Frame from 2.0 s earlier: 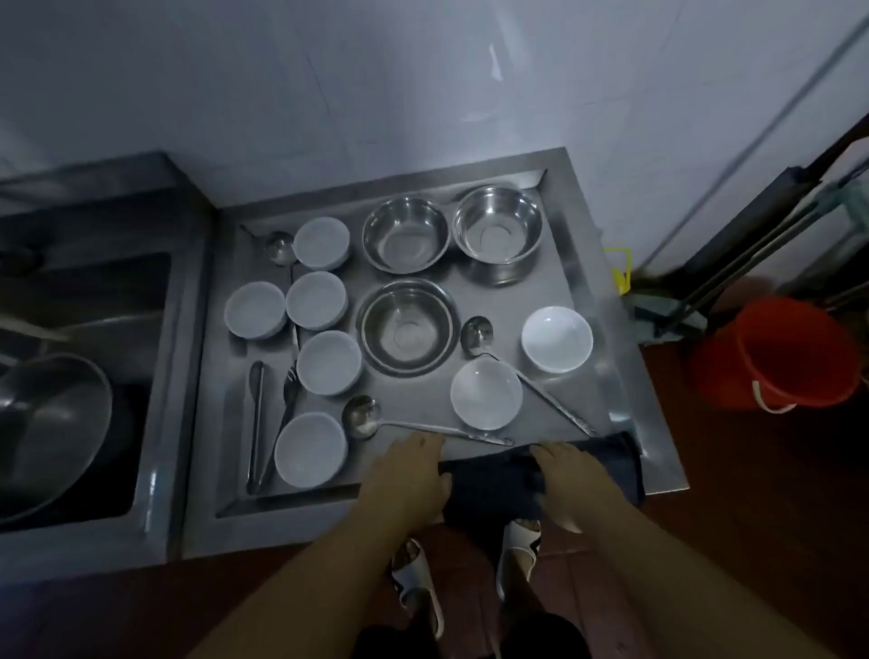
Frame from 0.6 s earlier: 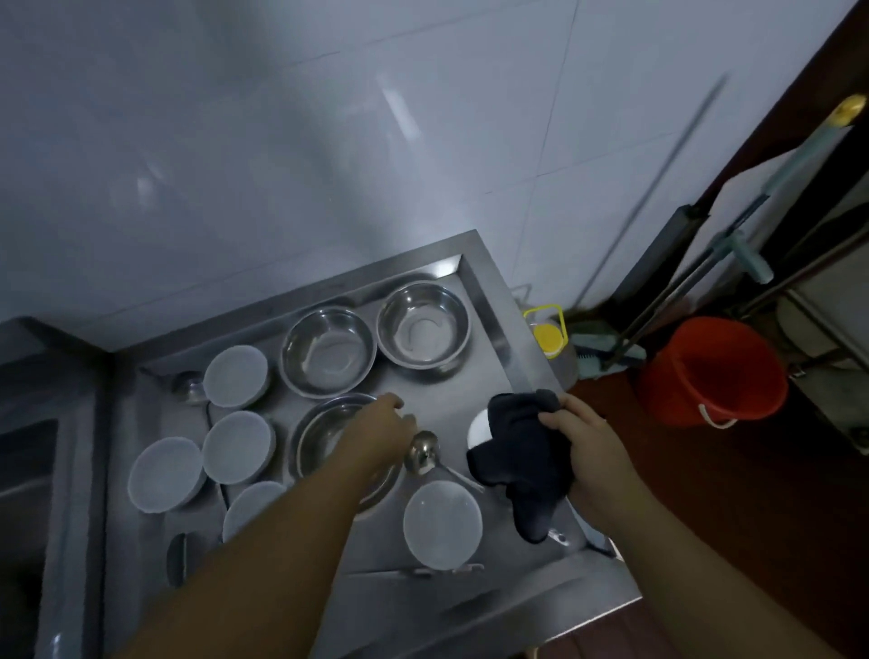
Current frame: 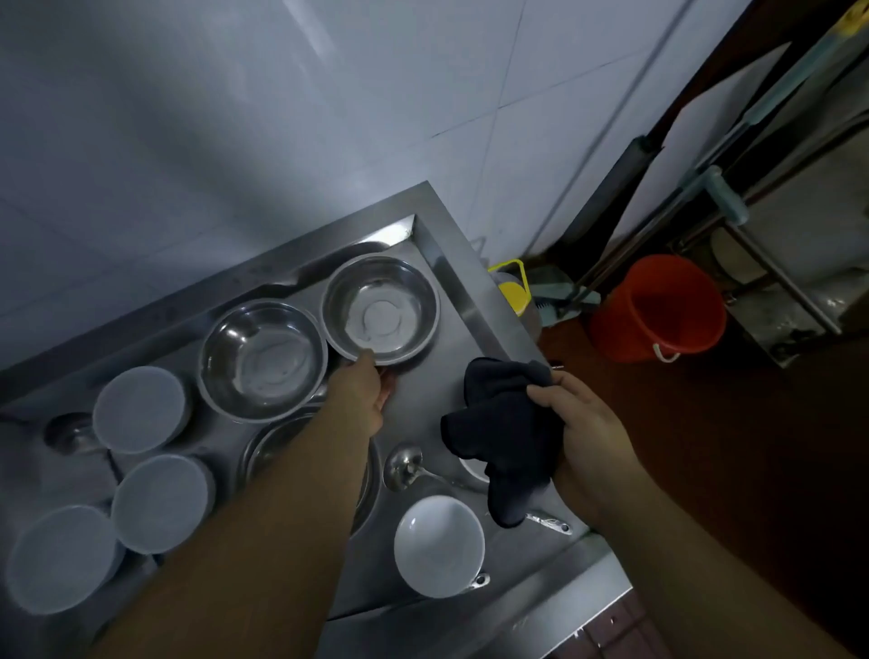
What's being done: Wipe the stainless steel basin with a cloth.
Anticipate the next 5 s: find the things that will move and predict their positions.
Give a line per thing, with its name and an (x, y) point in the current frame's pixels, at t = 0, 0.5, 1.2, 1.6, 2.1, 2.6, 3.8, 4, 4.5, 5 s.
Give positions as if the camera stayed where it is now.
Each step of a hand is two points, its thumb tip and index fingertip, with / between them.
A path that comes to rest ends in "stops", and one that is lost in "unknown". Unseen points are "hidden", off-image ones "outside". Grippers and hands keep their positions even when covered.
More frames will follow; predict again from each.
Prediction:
dark cloth: (506, 432) (540, 446) outside outside outside outside outside outside outside outside
stainless steel basin: (380, 310) (380, 342) outside hidden outside outside hidden outside outside outside
left hand: (373, 350)/(378, 351) (362, 372)/(368, 380) outside unknown
right hand: (526, 391)/(519, 383) (561, 387)/(554, 383) outside outside/(133, 624) unknown

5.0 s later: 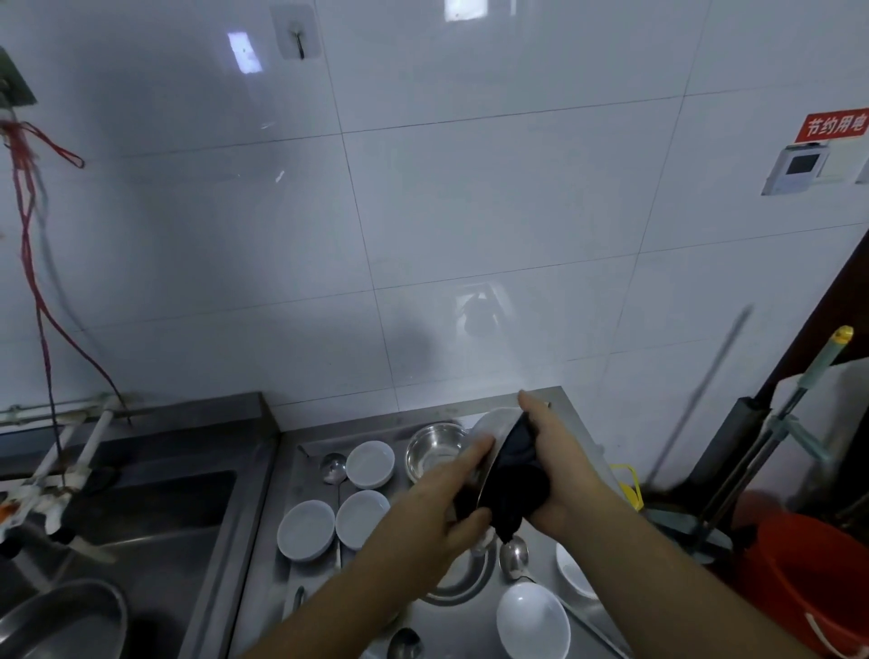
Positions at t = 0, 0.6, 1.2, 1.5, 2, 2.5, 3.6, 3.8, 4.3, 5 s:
dark cloth: (513, 482) (520, 475) (526, 532) (465, 485) (491, 472) (484, 512) (497, 486) (468, 511) (508, 486) (492, 551)
stainless steel basin: (492, 451) (485, 417) (405, 443) (434, 455) (464, 517) (444, 437) (448, 435) (440, 425) (453, 459) (427, 473)
left hand: (491, 512)/(490, 433) (420, 452)/(443, 480) (375, 425)/(395, 423) (436, 438)/(464, 440) (440, 464)/(469, 470) (423, 436)/(451, 422) (437, 434)/(462, 423) (430, 431)/(457, 423) (487, 509)/(496, 527) (374, 478)/(376, 448)
right hand: (510, 392)/(474, 435) (524, 407)/(520, 426) (532, 482)/(520, 502) (469, 459)/(452, 424) (471, 411)/(456, 410) (490, 446)/(458, 460) (486, 449)/(466, 443) (480, 462)/(473, 430) (469, 405)/(469, 406) (487, 482)/(483, 476)

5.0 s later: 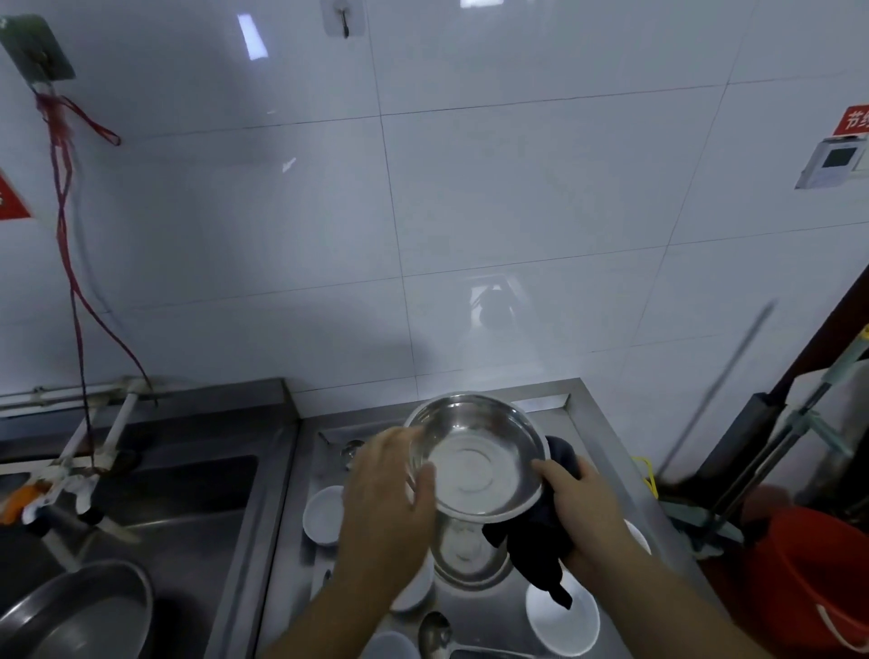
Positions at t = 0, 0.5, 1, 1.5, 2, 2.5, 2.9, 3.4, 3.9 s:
dark cloth: (540, 535) (523, 574) (592, 535) (631, 479) (606, 476) (602, 471) (604, 501) (563, 496) (516, 457)
stainless steel basin: (475, 458) (450, 490) (518, 472) (562, 442) (551, 441) (550, 432) stops
stainless steel basin: (453, 446) (453, 446) (453, 446) (453, 446) (453, 446) (453, 446) (453, 446) (466, 445) (460, 468)
left hand: (428, 460)/(426, 432) (384, 494)/(393, 477) (464, 481)/(466, 472) (523, 450)/(521, 444) (516, 434)/(513, 438) (508, 431)/(504, 428) (473, 463)/(474, 468) (460, 473)/(467, 478) (433, 470)/(439, 474)
right hand: (533, 468)/(529, 462) (503, 498)/(514, 493) (575, 486)/(577, 482) (609, 444)/(614, 441) (592, 444)/(599, 448) (587, 435)/(598, 447) (589, 458)/(596, 471) (552, 456)/(552, 470) (518, 441)/(518, 424)

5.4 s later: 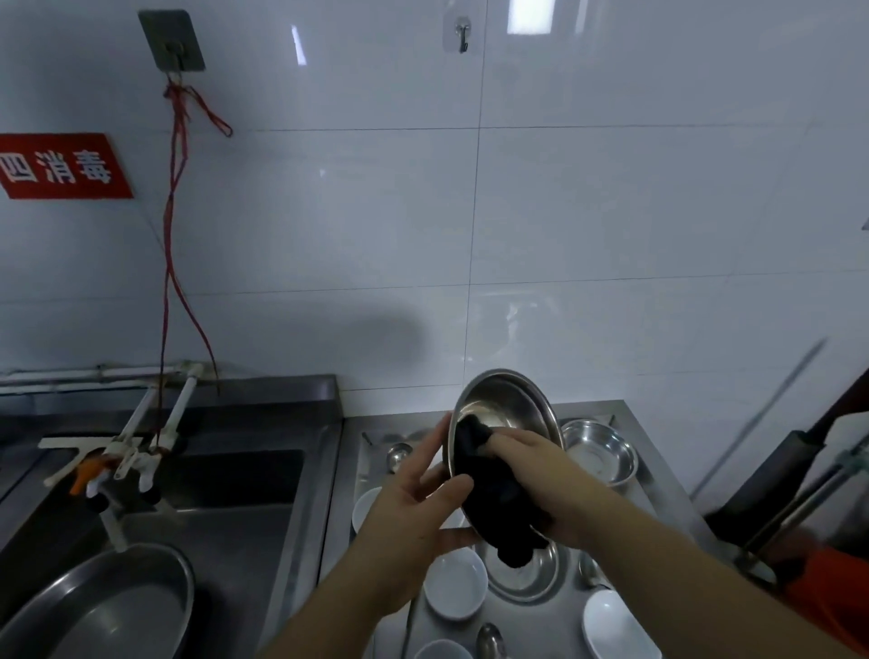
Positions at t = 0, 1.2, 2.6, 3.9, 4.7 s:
dark cloth: (496, 496) (479, 444) (519, 482) (455, 530) (493, 512)
stainless steel basin: (505, 432) (501, 448) (481, 426) (432, 514) (443, 474)
left hand: (472, 485)/(455, 420) (471, 482)/(453, 426) (434, 502)/(417, 432) (428, 481)/(459, 472) (404, 459)/(433, 439)
right hand: (477, 449)/(459, 458) (491, 419)/(481, 396) (523, 413)/(507, 427) (454, 508)/(438, 463) (489, 462)/(458, 489)

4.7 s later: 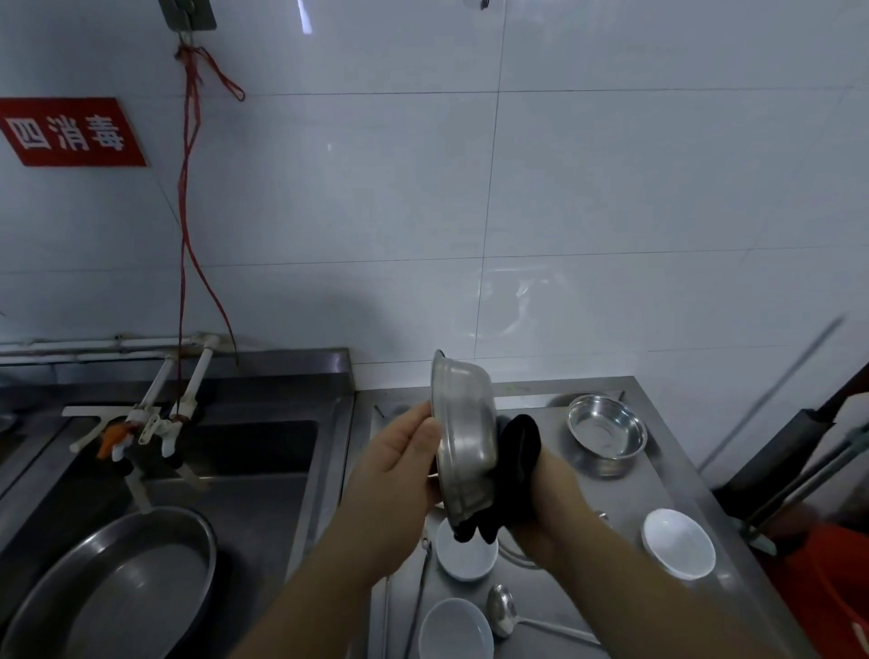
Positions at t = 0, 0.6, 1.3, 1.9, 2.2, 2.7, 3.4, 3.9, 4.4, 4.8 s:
dark cloth: (511, 476) (488, 480) (492, 470) (533, 482) (551, 503) (607, 524) (694, 476) (676, 449) (660, 453) (680, 471)
stainless steel basin: (463, 438) (457, 412) (465, 412) (474, 436) (490, 445) (554, 451) (624, 432) (621, 418) (608, 427) (607, 426)
left hand: (427, 421)/(455, 403) (493, 453)/(514, 429) (443, 431)/(465, 415) (498, 489)/(514, 496) (510, 502)/(525, 490) (506, 437)/(503, 411) (582, 438)/(594, 432) (590, 420)/(589, 413) (576, 423)/(573, 424) (597, 441)/(593, 441)
right hand: (508, 427)/(476, 453) (501, 447)/(473, 445) (490, 426)/(472, 435) (518, 395)/(498, 432) (544, 429)/(538, 451) (607, 459)/(589, 467) (680, 445)/(678, 447) (668, 427)/(675, 433) (651, 434)/(661, 440) (672, 449)/(685, 458)

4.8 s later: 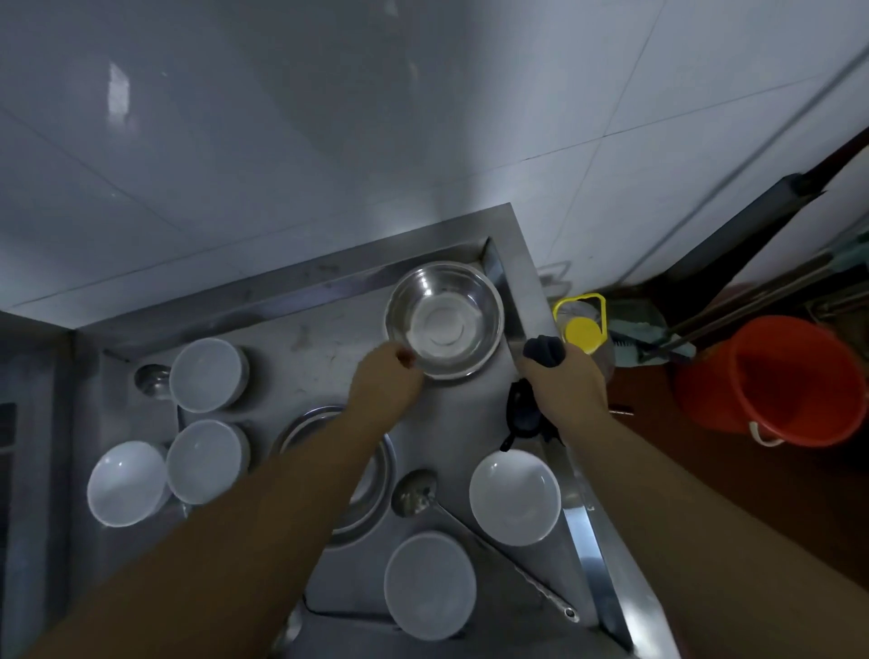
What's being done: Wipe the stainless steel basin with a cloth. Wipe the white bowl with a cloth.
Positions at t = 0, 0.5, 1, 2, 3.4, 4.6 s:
dark cloth: (530, 399) (568, 484) (467, 547) outside outside outside
white bowl: (515, 497) (511, 499) (423, 511) hidden hidden hidden
left hand: (413, 365)/(414, 359) (476, 480)/(481, 462) (416, 520)/(410, 492) outside unknown
right hand: (523, 362)/(543, 374) (573, 438)/(580, 435) (460, 528)/(470, 467) outside outside unknown

